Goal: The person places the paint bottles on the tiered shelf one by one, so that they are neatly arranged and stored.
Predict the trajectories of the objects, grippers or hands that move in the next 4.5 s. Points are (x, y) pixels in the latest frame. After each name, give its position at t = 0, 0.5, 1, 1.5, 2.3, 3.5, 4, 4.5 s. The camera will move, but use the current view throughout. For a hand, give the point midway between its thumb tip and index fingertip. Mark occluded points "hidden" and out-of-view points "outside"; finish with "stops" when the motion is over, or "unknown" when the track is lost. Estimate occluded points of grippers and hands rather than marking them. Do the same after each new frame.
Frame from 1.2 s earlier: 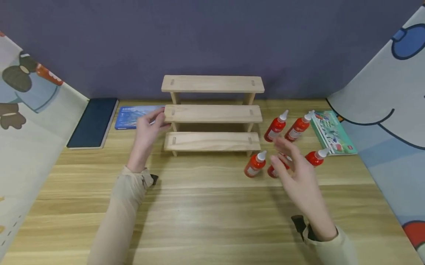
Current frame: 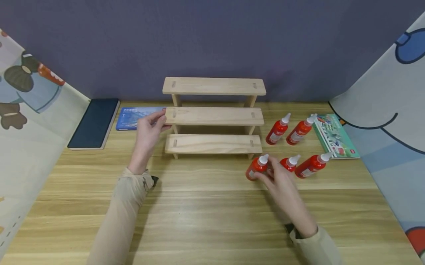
red paint bottle with white nozzle: (257, 168) (257, 168) (258, 164) (263, 150) (263, 129) (259, 106) stops
right hand: (261, 167) (260, 168) (261, 164) (266, 150) (266, 126) (264, 98) stops

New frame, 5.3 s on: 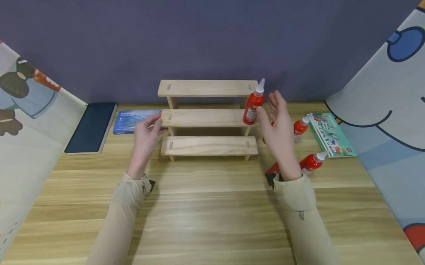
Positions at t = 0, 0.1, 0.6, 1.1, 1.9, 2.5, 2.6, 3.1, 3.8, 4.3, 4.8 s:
red paint bottle with white nozzle: (274, 170) (274, 170) (274, 170) (274, 170) (274, 170) (280, 169) (279, 169) (280, 168) (276, 164) (271, 156) (266, 147)
right hand: (269, 98) (271, 99) (283, 113) (290, 128) (289, 154) (285, 162) (284, 162) (283, 167) (278, 161) (272, 154) (268, 145)

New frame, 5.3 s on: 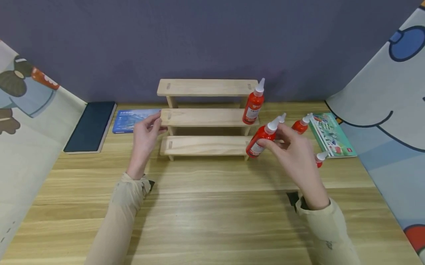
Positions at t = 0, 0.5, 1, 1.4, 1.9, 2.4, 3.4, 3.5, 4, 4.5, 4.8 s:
red paint bottle with white nozzle: (261, 139) (251, 128) (238, 117) (228, 113) (220, 108) (212, 105) stops
right hand: (264, 135) (253, 121) (238, 110) (228, 104) (217, 99) (210, 97) (211, 95) (213, 95) (227, 101) (248, 107) (261, 111)

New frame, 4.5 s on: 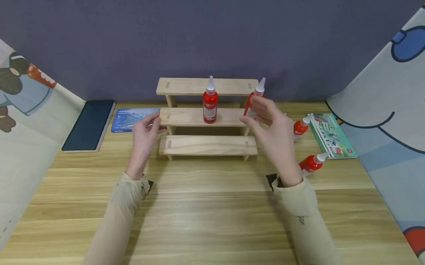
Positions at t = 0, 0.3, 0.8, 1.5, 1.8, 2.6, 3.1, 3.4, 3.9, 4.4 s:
right hand: (248, 107) (262, 111) (279, 115) (304, 126) (311, 131) (319, 146) (317, 154) (317, 158) (318, 162) (317, 164)

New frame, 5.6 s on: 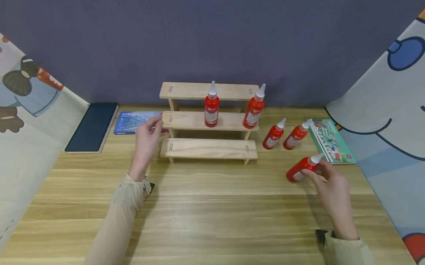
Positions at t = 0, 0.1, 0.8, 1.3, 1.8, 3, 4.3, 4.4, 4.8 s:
red paint bottle with white nozzle: (302, 169) (300, 168) (284, 157) (267, 148) (248, 142) (204, 129) (180, 113) (179, 112) (177, 109)
right hand: (311, 166) (309, 165) (291, 154) (272, 145) (252, 139) (204, 125) (177, 107) (177, 107) (175, 102)

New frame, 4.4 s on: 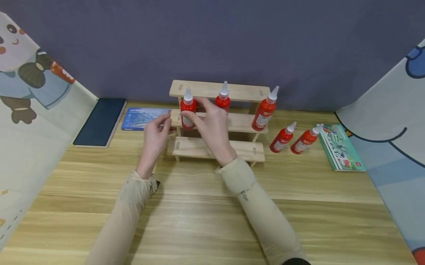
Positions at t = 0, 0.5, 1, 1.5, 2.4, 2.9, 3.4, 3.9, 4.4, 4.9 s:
red paint bottle with white nozzle: (189, 111) (186, 107) (182, 106) stops
right hand: (187, 106) (185, 101) (180, 99) (181, 98) (192, 106) (207, 113) (229, 120) (264, 118) (294, 117) (300, 122)

